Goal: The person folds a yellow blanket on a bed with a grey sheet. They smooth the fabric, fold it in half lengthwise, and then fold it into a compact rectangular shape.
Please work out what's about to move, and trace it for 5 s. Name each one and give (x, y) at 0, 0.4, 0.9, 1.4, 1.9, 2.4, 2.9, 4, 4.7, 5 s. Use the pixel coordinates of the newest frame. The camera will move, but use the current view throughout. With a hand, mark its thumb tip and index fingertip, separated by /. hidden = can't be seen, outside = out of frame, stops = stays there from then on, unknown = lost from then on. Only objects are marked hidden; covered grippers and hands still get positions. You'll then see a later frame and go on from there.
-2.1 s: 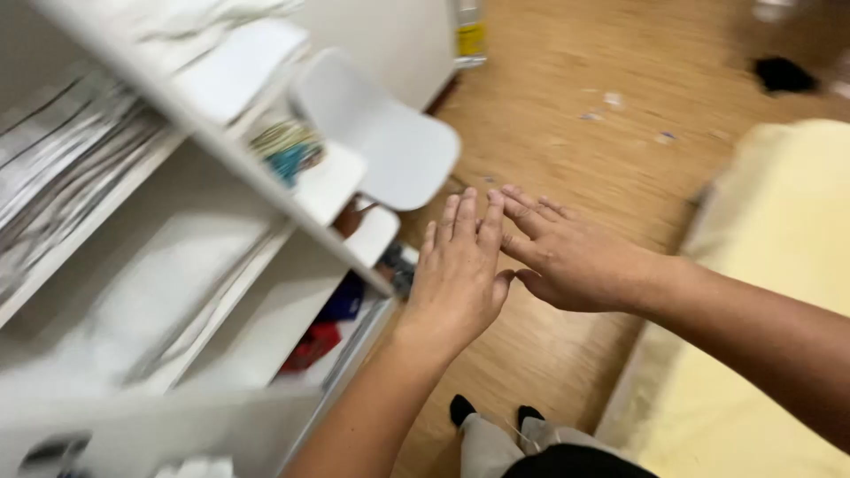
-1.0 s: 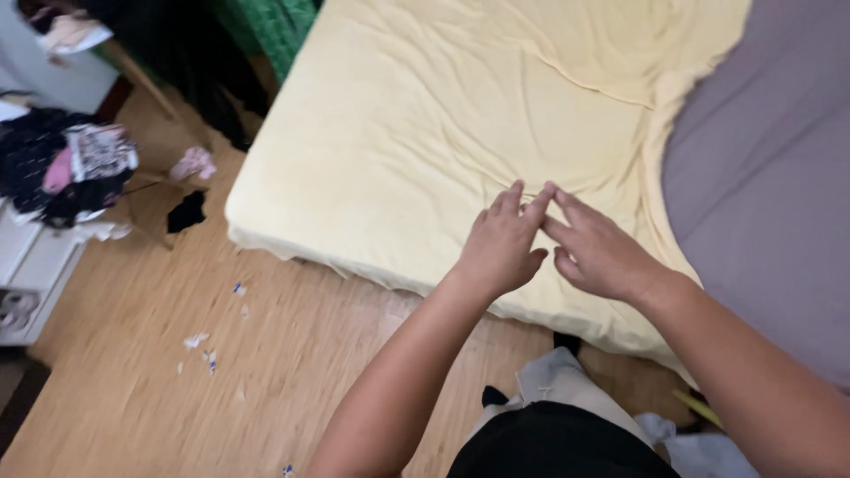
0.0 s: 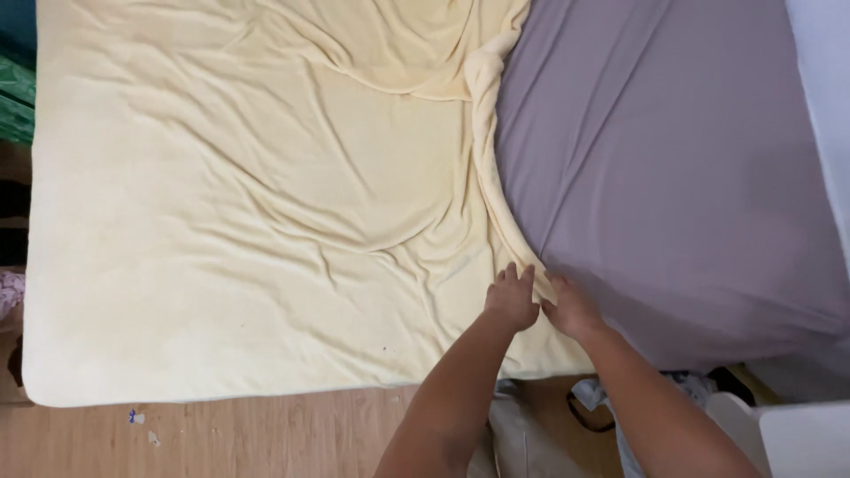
yellow blanket: (279, 199) (269, 191) (255, 213) (243, 217) (198, 245) (207, 201) (208, 164) (256, 129) (222, 152) (231, 155)
left hand: (537, 309)/(528, 264) (524, 338)/(511, 313) (479, 295)/(487, 299) (408, 260)/(422, 262) (285, 206)/(276, 154) (384, 219)/(405, 216) (417, 107)/(418, 97) (400, 134)/(396, 119) (494, 114)/(484, 114) (476, 124)/(479, 108)
right hand: (543, 305)/(548, 272) (541, 309)/(546, 298) (481, 248)/(479, 243) (409, 355)/(441, 290) (416, 323)/(424, 307) (403, 245)/(414, 219) (409, 145)/(403, 97) outside (479, 15)/(468, 41) (482, 74)/(475, 99)

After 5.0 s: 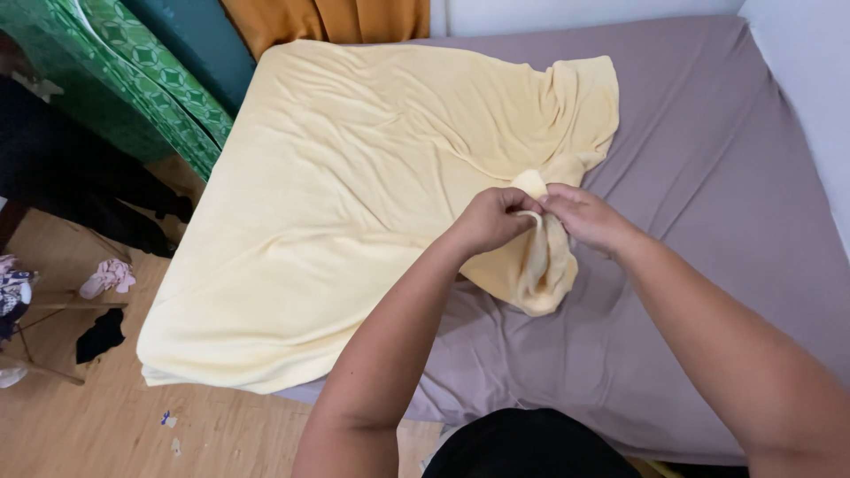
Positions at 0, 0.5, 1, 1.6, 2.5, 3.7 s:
yellow blanket: (365, 199) (380, 203) (373, 201) (369, 194) (369, 192) (423, 153)
left hand: (532, 221)/(536, 215) (538, 228)/(526, 218) (526, 201)/(523, 191) (495, 173)/(493, 163) (527, 222)/(517, 199) (452, 204)/(458, 176)
right hand: (542, 199)/(534, 212) (547, 231)/(539, 211) (551, 217)/(551, 209) (574, 241)/(573, 225) (543, 209)/(534, 205) unknown

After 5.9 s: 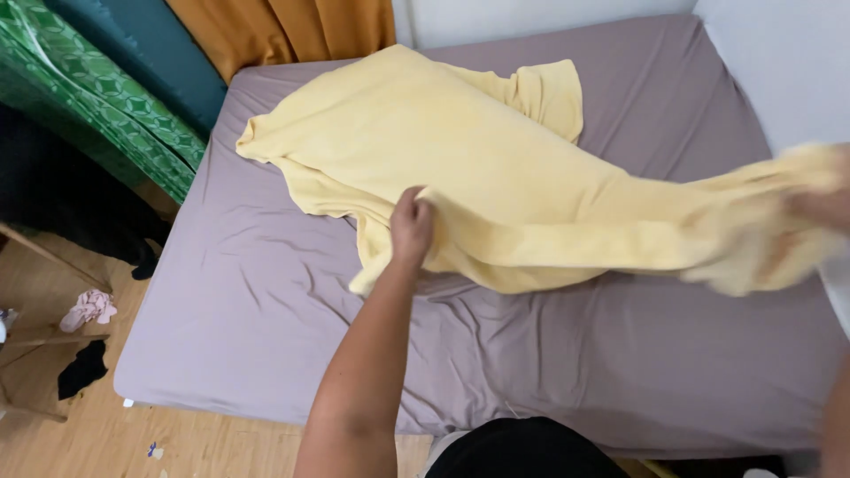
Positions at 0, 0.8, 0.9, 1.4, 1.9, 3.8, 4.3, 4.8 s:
yellow blanket: (471, 173) (441, 165) (449, 164) (462, 166) (445, 163) (513, 223) (465, 217) (522, 221)
left hand: (424, 205)/(426, 192) (503, 232)/(509, 220) (480, 228)/(486, 219) (420, 178)/(419, 164) (537, 219)/(554, 207) unknown

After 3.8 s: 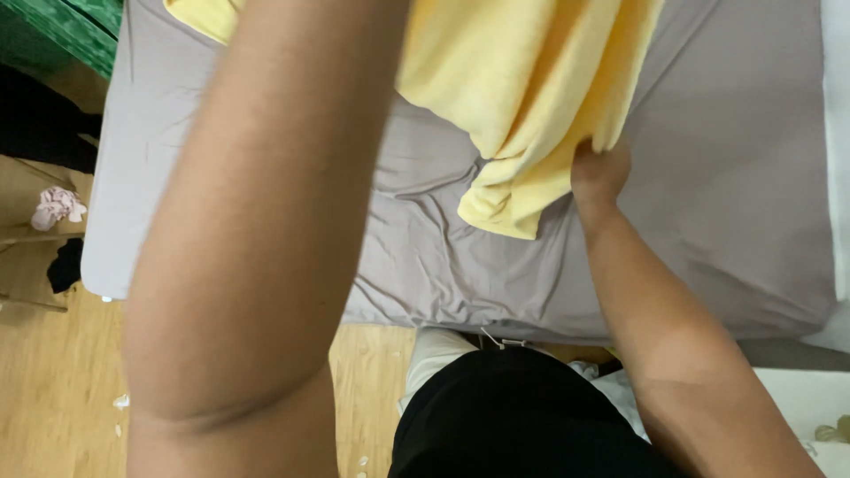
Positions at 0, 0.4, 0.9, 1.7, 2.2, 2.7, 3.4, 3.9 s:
yellow blanket: (505, 80) (448, 81) (516, 75) (447, 57) (483, 30) (481, 8) (448, 13) (393, 40)
right hand: (583, 127)/(588, 128) (680, 155)/(666, 159) (803, 89)/(813, 74) (659, 133)/(646, 126) (751, 112)/(744, 98) (779, 7)/(798, 3) outside outside

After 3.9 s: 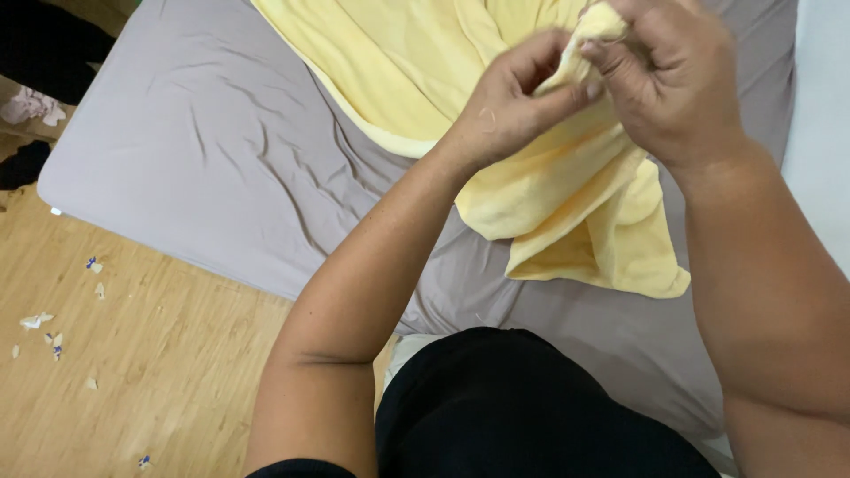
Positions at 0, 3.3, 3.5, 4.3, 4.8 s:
yellow blanket: (465, 93) (482, 98) (488, 98) (485, 92) (485, 91)
left hand: (591, 90)/(594, 66) (628, 247)/(645, 224) (631, 219)/(652, 195) (581, 172)/(580, 164) (585, 147)/(590, 119)

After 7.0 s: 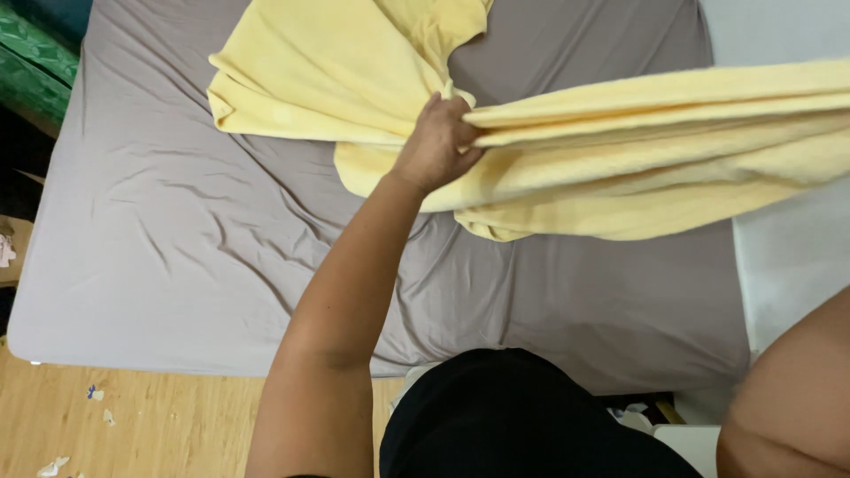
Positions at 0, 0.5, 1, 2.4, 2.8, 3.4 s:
yellow blanket: (498, 146) (502, 145) (445, 136) (529, 171) (518, 167) (481, 154)
left hand: (478, 149)/(481, 134) (469, 119)/(472, 93) (524, 186)/(527, 169) (461, 73)/(450, 69) (490, 204)/(499, 185) (557, 215)/(553, 205)

